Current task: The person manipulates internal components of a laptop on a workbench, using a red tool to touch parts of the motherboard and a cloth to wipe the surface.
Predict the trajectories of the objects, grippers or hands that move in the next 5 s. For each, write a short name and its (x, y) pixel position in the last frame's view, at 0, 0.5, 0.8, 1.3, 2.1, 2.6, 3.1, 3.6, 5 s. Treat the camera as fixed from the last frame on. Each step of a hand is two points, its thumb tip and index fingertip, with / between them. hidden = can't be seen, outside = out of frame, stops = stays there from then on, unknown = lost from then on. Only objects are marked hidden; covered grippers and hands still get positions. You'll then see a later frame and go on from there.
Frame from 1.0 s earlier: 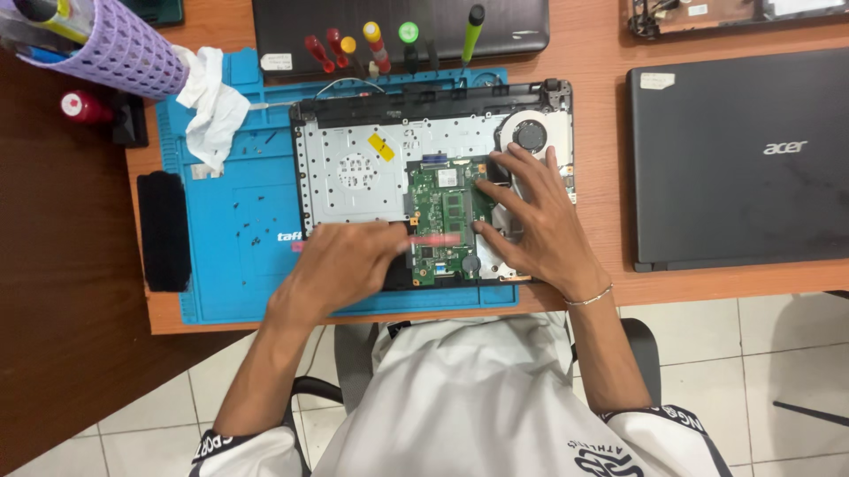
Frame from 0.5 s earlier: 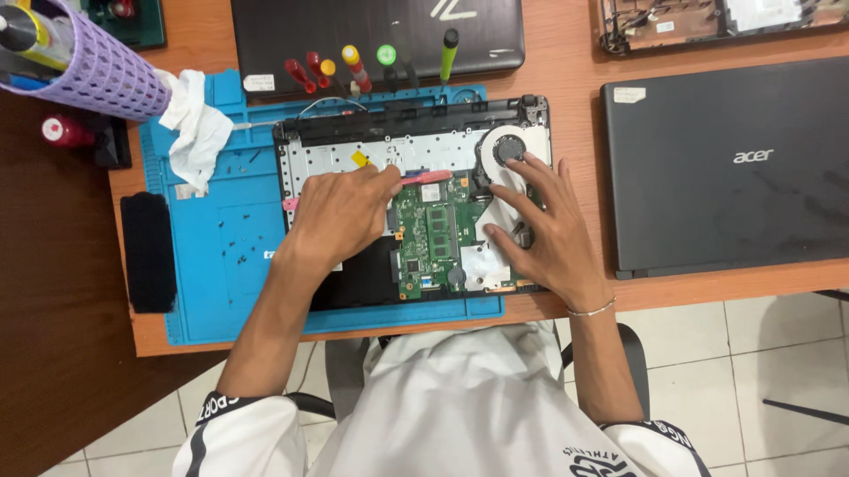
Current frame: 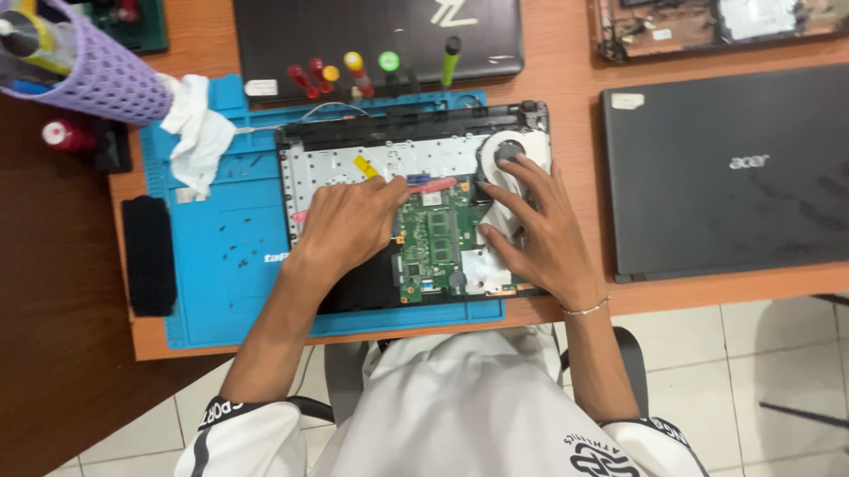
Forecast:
pink toothbrush: (391, 195) (303, 204) (231, 221) (237, 224) (184, 239) (87, 236) outside outside (8, 80)
crumpled white tissue: (198, 135) (198, 135) (198, 135) (198, 135) (198, 135) (198, 135) (198, 135) (202, 146) (333, 190)
left hand: (389, 201)/(388, 200) (296, 221)/(298, 202) (234, 235)/(231, 226) (244, 235)/(239, 229) (194, 251)/(190, 244) (108, 243)/(96, 235) outside (18, 101)/outside (334, 196)/(329, 168)
right hand: (485, 231)/(486, 190) (446, 216)/(443, 176) (402, 221)/(394, 185) (360, 224)/(345, 186) (323, 232)/(301, 191) (213, 233)/(168, 166) (159, 170)/(128, 100) (210, 160)/(191, 142) (450, 195)/(445, 181)

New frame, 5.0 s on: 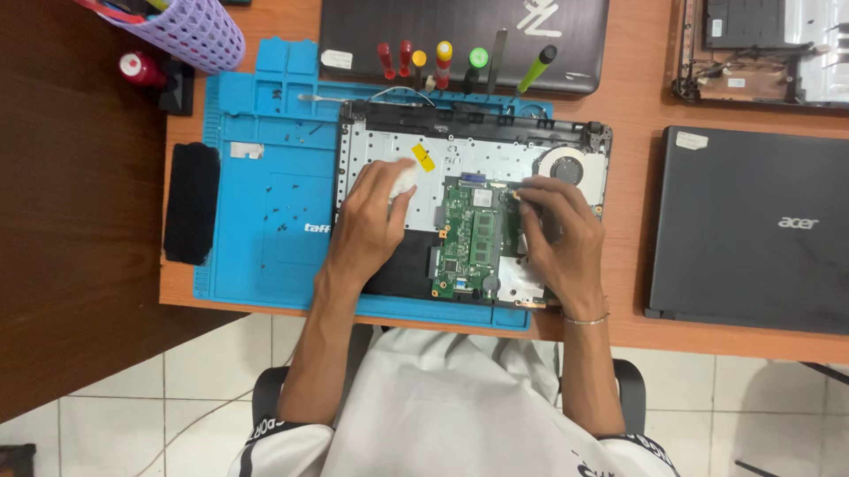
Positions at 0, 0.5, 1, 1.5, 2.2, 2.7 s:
crumpled white tissue: (403, 182) (416, 191) (428, 207) (420, 233) hidden hidden
left hand: (410, 188)/(411, 160) (415, 205)/(435, 190) (414, 216)/(447, 201) (403, 255)/(435, 232) (529, 219)/(553, 194) (545, 243)/(568, 209)
right hand: (525, 206)/(523, 191) (530, 212)/(528, 198) (531, 213)/(530, 200) (549, 219)/(550, 203) (585, 219)/(595, 196) (610, 219)/(625, 185)

